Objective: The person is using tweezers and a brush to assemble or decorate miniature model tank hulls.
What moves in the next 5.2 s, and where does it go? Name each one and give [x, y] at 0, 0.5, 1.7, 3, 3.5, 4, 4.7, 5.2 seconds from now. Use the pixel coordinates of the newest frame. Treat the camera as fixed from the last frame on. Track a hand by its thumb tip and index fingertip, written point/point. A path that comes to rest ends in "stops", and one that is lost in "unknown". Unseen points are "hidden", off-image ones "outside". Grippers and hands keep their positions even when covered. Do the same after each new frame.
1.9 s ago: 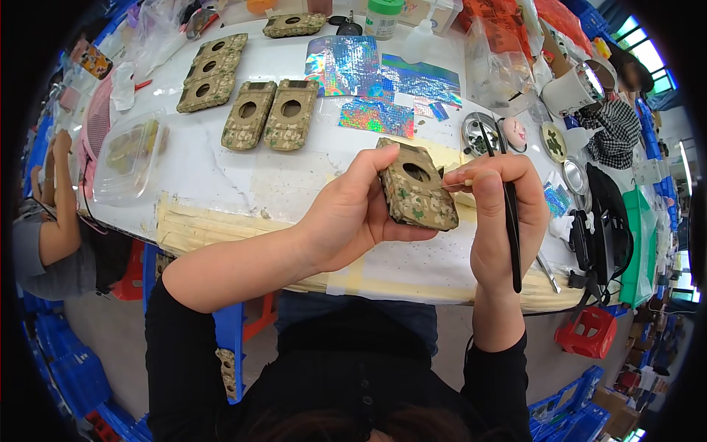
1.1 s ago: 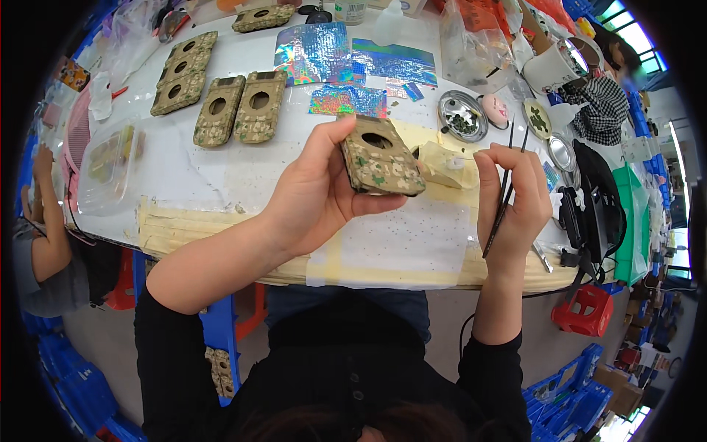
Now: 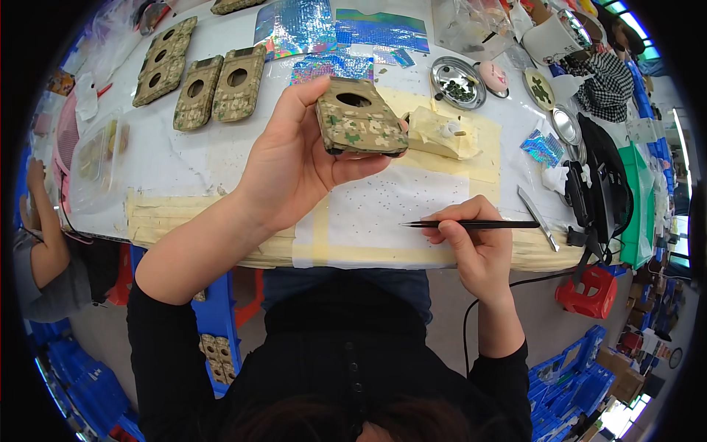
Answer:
camouflage model tank hull: [360, 117] hidden hidden [371, 129] stops
black tweezers: [473, 224] [469, 224] [472, 225] [486, 115] [487, 117] [481, 116] stops
right hand: [444, 223]/[444, 222] [441, 223]/[442, 223] [444, 222]/[444, 223] [440, 114]/[436, 110] [436, 117]/[437, 113] [434, 115]/[434, 112] stops

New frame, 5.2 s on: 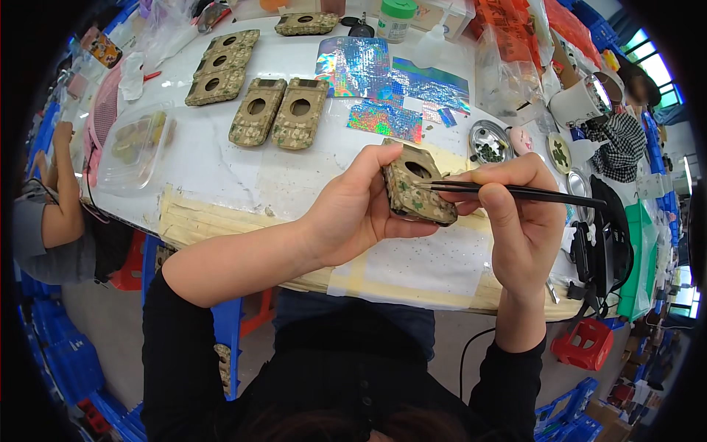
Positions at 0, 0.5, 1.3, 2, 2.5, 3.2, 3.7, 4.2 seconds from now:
camouflage model tank hull: [419, 183] [418, 185] [417, 186] [418, 186] [420, 189] [420, 188] [410, 164] [410, 167]
black tweezers: [513, 192] [512, 193] [539, 227] [543, 245] [519, 211] [541, 213] [514, 215] [508, 282]
small thin applicator brush: [489, 197] [489, 197] [489, 197] [504, 212] [477, 193] [505, 193] [489, 182] [492, 195]
right hand: [481, 187]/[477, 181] [480, 188]/[475, 183] [517, 203]/[525, 194] [503, 212]/[520, 200] [489, 186]/[488, 187] [523, 187]/[513, 185] [496, 193]/[506, 184] [487, 281]/[502, 257]

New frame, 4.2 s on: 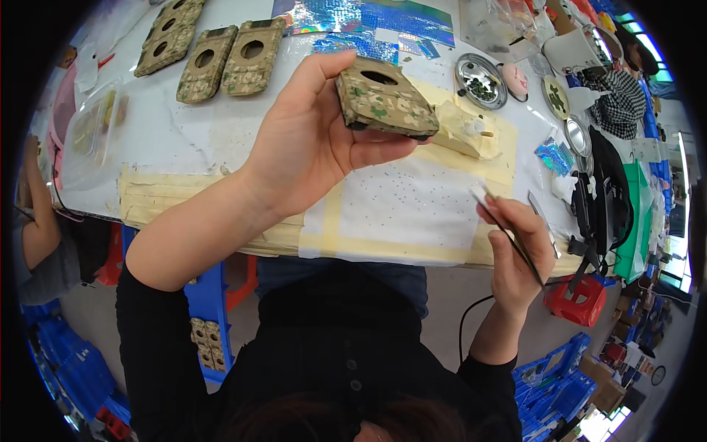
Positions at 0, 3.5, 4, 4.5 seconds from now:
black tweezers: [509, 234] [486, 213] [489, 213] [492, 212]
right hand: [485, 233]/[501, 204] [460, 210]/[462, 207] unknown

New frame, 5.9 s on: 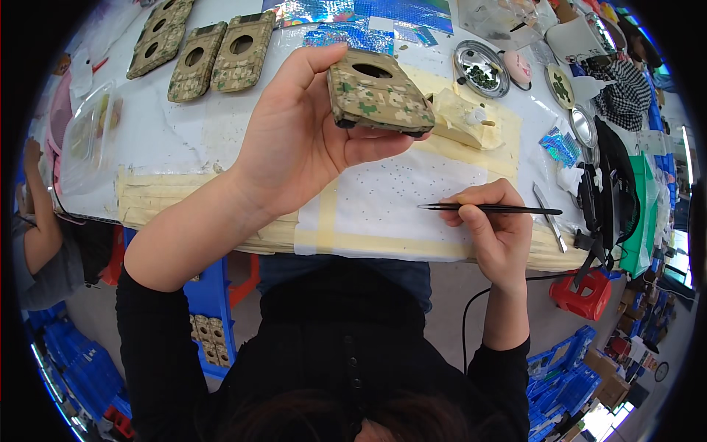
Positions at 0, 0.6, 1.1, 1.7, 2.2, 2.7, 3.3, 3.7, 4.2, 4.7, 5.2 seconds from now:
camouflage model tank hull: hidden [381, 107] [361, 112] [362, 129] [364, 138] [367, 148] [366, 144] [367, 145] [362, 176] [364, 197] [369, 208]
black tweezers: [490, 208] [556, 202] [557, 169] [548, 174] [542, 141] [538, 137] [556, 159] [559, 179] [562, 198] [563, 200] [565, 155]
right hand: [463, 206]/[464, 201] [543, 207]/[542, 176] [525, 162]/[538, 141] [504, 163]/[519, 144] [545, 125]/[519, 129] [544, 121]/[518, 128] [554, 147]/[535, 138] [535, 168]/[537, 149] [523, 179]/[541, 159] [529, 184]/[544, 164] [572, 142]/[542, 141]

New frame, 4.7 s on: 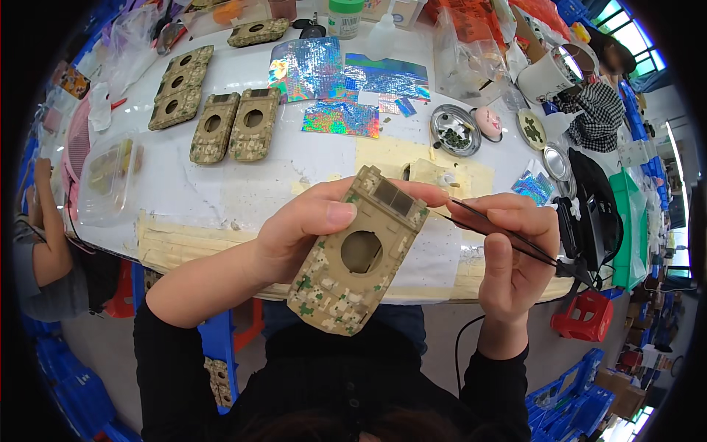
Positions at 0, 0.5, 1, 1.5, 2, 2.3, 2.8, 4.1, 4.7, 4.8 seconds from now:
camouflage model tank hull: [355, 254] [357, 262] [360, 260] [358, 243] [339, 212] [316, 172] [323, 167] stops
black tweezers: [514, 240] [519, 201] [514, 197] [521, 197] [526, 223] [467, 264] [441, 268] [440, 263] stops
left hand: [362, 205]/[423, 196] [359, 224]/[429, 210] [368, 214]/[421, 205] [353, 184]/[421, 188] [315, 132]/[405, 145] [284, 102]/[386, 100] [292, 106]/[374, 105] [298, 105]/[375, 103] stops
right hand: [483, 233]/[497, 213] [523, 190]/[499, 193] [519, 183]/[496, 192] [527, 184]/[504, 187] [526, 217]/[513, 206] [437, 263]/[442, 252] [404, 274]/[411, 266] stops

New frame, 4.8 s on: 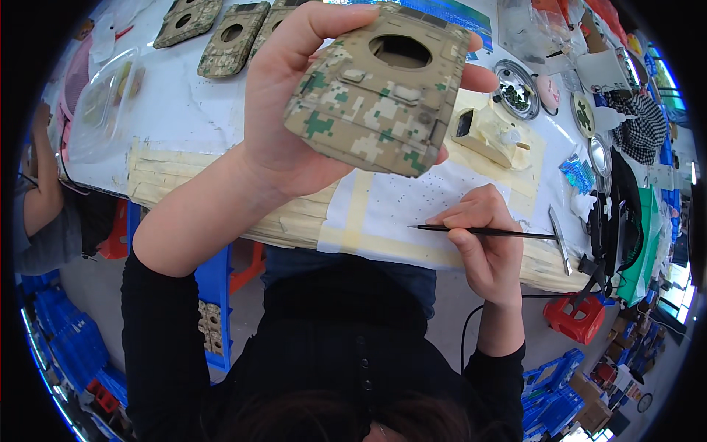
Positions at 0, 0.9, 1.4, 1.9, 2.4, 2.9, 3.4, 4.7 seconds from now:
camouflage model tank hull: [378, 90] [417, 109] [423, 110] stops
black tweezers: [484, 231] [627, 195] [594, 177] [587, 180] [583, 183] [583, 186] [582, 184] [585, 177]
left hand: [363, 0]/[449, 29] [393, 38]/[453, 67] [392, 44]/[451, 69] stops
right hand: [442, 233]/[450, 224] [594, 184]/[599, 161] [520, 156]/[536, 134] [506, 154]/[526, 132] [496, 159]/[521, 134] [495, 164]/[521, 136] [496, 162]/[523, 134] [501, 156]/[524, 128]

